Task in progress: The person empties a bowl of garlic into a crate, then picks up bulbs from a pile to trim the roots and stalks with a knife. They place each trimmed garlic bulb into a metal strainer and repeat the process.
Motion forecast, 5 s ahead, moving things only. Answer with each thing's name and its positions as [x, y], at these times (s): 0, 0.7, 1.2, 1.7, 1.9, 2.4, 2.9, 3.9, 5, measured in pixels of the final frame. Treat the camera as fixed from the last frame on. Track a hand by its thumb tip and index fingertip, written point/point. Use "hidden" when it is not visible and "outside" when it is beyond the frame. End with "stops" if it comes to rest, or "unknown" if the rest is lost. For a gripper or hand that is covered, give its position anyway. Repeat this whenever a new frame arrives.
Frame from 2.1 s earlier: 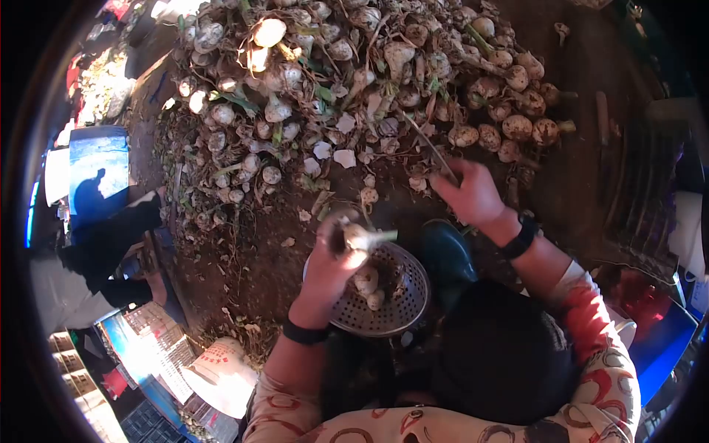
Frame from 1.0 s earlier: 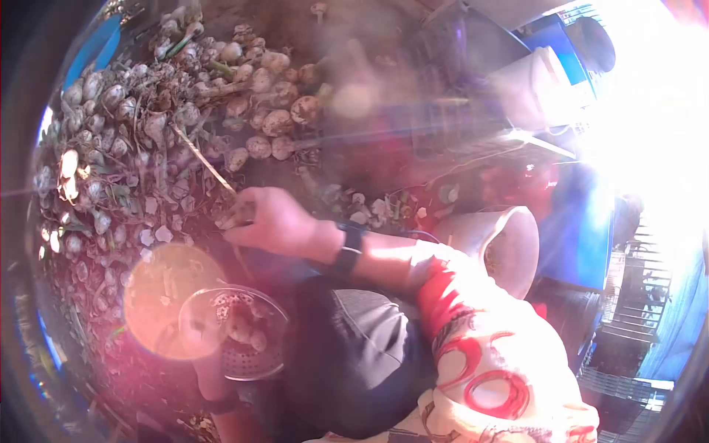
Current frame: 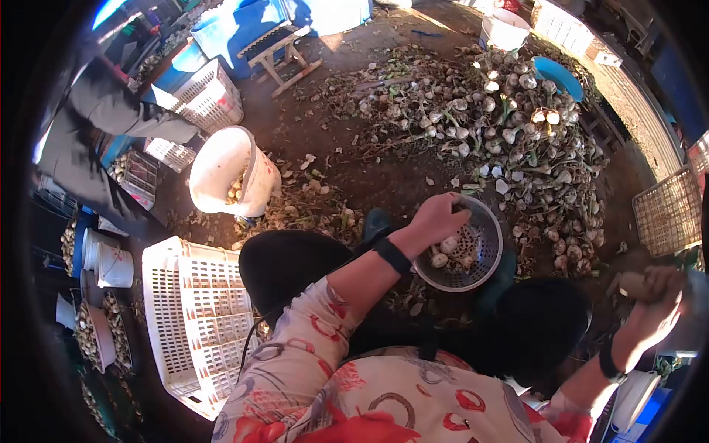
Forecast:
cleaver knife: [637, 286] [562, 206] [553, 217] [549, 221] [550, 224] [547, 241] [542, 239] [607, 392] [544, 208]
garlic bulb: hidden hidden [436, 129] [488, 148] [450, 150] hidden hidden hidden hidden
garlic bulb with dry leaves: hidden hidden hidden hidden hidden hidden [460, 159] [539, 214] [535, 179]
left hand: [468, 217]/[465, 209] [428, 160]/[423, 160] [438, 132]/[427, 126] [486, 143]/[490, 144] [452, 141]/[454, 146] [439, 133]/[437, 125] [466, 152]/[469, 151] [539, 215]/[541, 209] [539, 194]/[539, 170]
right hand: [673, 272]/[662, 288] [545, 215]/[548, 222] [538, 227]/[541, 231] [544, 229]/[546, 235] [541, 235]/[541, 241] [539, 250]/[539, 256] [533, 252]/[533, 257] [593, 406]/[591, 411] [547, 221]/[548, 224]

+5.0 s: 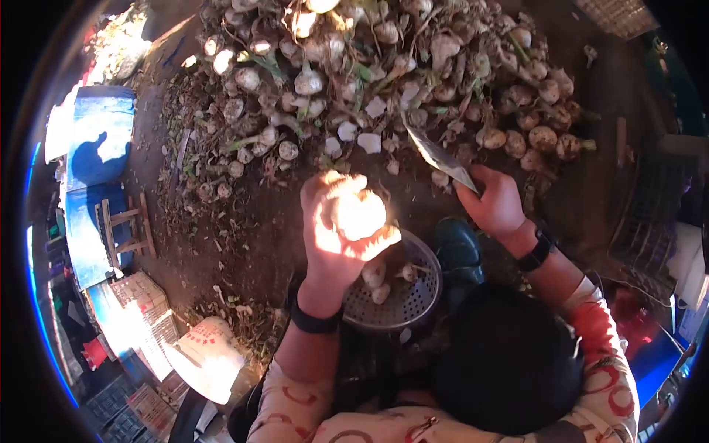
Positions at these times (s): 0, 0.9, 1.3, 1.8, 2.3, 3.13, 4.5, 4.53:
cleaver knife: [441, 159] [451, 154] [412, 149] [442, 175] [420, 161] [411, 175] [393, 155] [392, 145]
garlic bulb with green stalk: [268, 136] [268, 136] [305, 177] [360, 232] [334, 221] hidden hidden hidden
left hand: [391, 229]/[351, 183] [271, 137]/[258, 133] [303, 173]/[302, 158] [375, 256]/[344, 213] [371, 252]/[326, 193] [406, 222]/[393, 194] [405, 230]/[382, 194] [404, 228]/[379, 192]
right hand: [462, 183]/[467, 178] [451, 185]/[455, 188] [437, 174]/[442, 166] [456, 196]/[466, 189] [452, 211]/[454, 207] [455, 195]/[465, 187] [399, 215]/[404, 201] [397, 213]/[401, 197]

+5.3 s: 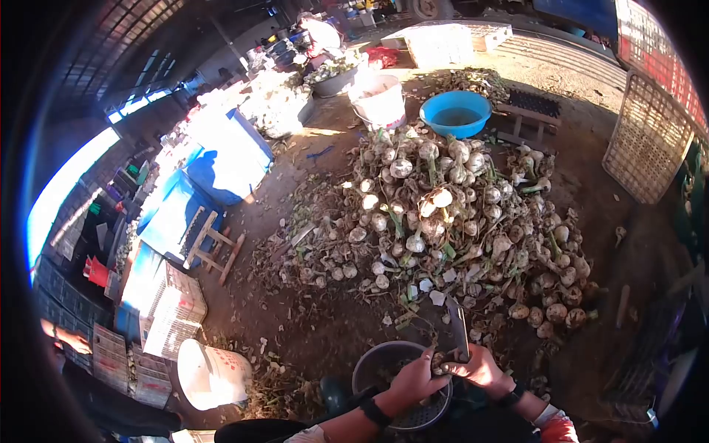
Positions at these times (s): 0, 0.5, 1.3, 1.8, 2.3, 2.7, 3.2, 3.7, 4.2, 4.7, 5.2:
cleaver knife: [458, 327] [455, 338] [463, 335] [457, 351] [368, 387] [448, 324] [420, 338] [489, 308] [459, 325] [470, 345] [458, 350]
garlic bulb: [441, 363] [440, 368] [441, 359] [429, 377] [361, 361] [412, 356] [417, 325] [424, 340] [418, 346] [318, 365] hidden
left hand: [449, 379]/[432, 354] [446, 385]/[436, 354] [444, 375]/[437, 357] [428, 396]/[421, 378] [366, 369]/[369, 351] [423, 367]/[415, 337] [423, 343]/[421, 321] [430, 352]/[428, 328] [425, 361]/[420, 332] [323, 364]/[324, 363] [285, 337]/[283, 337]
right hand: [444, 368]/[451, 359] [442, 377]/[448, 365] [452, 358]/[453, 356] [451, 372]/[451, 368] [408, 379]/[412, 366] [466, 340]/[470, 338] [443, 347]/[453, 340] [485, 329]/[492, 332] [464, 345]/[470, 343] [463, 365]/[469, 369] [453, 370]/[462, 370]

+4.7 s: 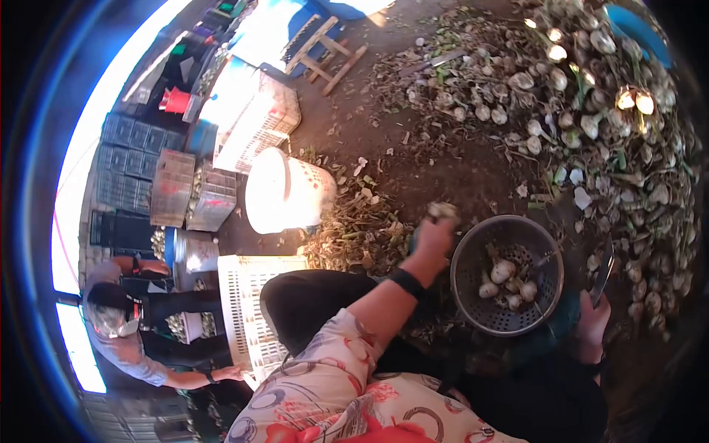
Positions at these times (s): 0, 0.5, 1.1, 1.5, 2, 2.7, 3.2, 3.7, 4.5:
cleaver knife: [603, 275] [594, 273] [634, 258] [631, 233] [596, 256] [613, 273] [617, 249] [587, 232] [628, 264]
garlic bulb with thick stalk: hidden hidden [585, 179] [594, 254] [579, 273] [558, 261] [552, 233] hidden hidden
round garlic bulb: [534, 145] [534, 145] [534, 145] [534, 145] [534, 145] [534, 145] [564, 158] [580, 240] [544, 258]
left hand: [451, 214]/[449, 212] [409, 164]/[404, 163] [565, 168]/[563, 168] [602, 274]/[607, 241] [589, 309]/[595, 266] [564, 267]/[569, 243] [573, 171]/[561, 150] [582, 266]/[595, 235] [557, 156]/[550, 145]
right hand: [586, 292]/[586, 300] [580, 294]/[583, 298] [609, 273]/[604, 275] [616, 269]/[616, 274] [594, 298]/[599, 295] [599, 291]/[596, 293] [610, 273]/[612, 278] [594, 267]/[599, 267] [610, 282]/[607, 286]

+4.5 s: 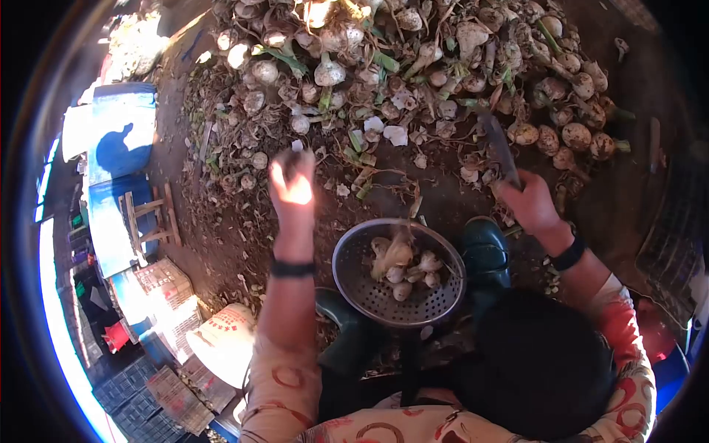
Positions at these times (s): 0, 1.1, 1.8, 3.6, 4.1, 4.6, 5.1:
cleaver knife: [501, 150] [398, 286] [416, 243] [531, 139] [428, 289] [490, 163] [500, 184]
large garlic bulb: hidden [391, 239] [420, 210] [478, 226] [418, 243] [433, 254] [377, 245]
left hand: [309, 155]/[298, 150] [418, 254]/[392, 208] [449, 247]/[425, 196] [498, 257]/[480, 199] [445, 267]/[416, 211] [451, 278]/[434, 225] [412, 271]/[400, 222]
right hand: [495, 194]/[498, 194] [452, 257]/[464, 240] [477, 235]/[486, 216] [513, 204]/[495, 190] [479, 267]/[488, 252] [514, 200]/[521, 195] [501, 211]/[504, 203]

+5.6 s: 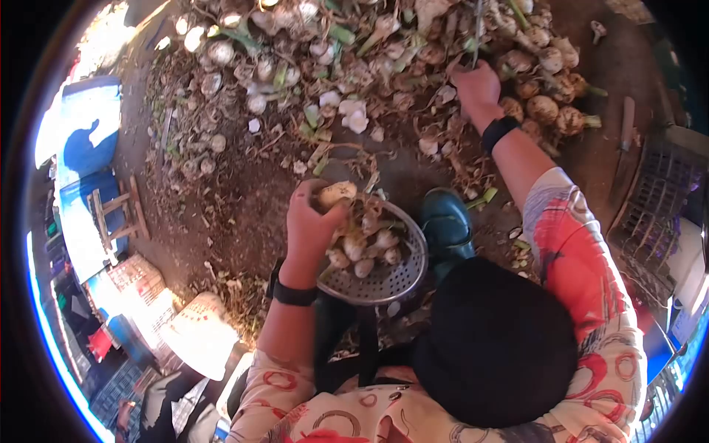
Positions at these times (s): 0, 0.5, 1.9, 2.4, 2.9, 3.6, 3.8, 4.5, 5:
cleaver knife: [477, 33] [491, 90] [381, 258] [460, 146] [476, 163] [499, 96] [497, 97] [489, 144] [431, 242]
round metal strainer: [368, 250] [368, 250] [368, 250] [368, 250] [368, 250] [358, 245] [362, 243] [407, 243] [407, 243]
garlic bulb with dry stalk: hidden hidden [328, 306] [390, 301] [373, 234] hidden hidden hidden hidden
garlic bulb with long roots: hidden hidden hidden hidden hidden hidden [516, 131] [471, 174] [464, 176]
left hand: [335, 200]/[322, 185] [356, 182]/[346, 171] [371, 330]/[339, 270] [415, 316]/[381, 269] [404, 263]/[377, 203] [305, 246]/[289, 239] [305, 249]/[299, 239] [462, 191]/[457, 161] [479, 200]/[461, 156]
right hand: [453, 67]/[478, 63] [463, 126]/[475, 126] [423, 258]/[439, 243] [478, 179]/[490, 176] [492, 190]/[495, 178] [528, 134]/[532, 127] [528, 138]/[529, 130] [489, 213]/[493, 192] [496, 219]/[508, 204]

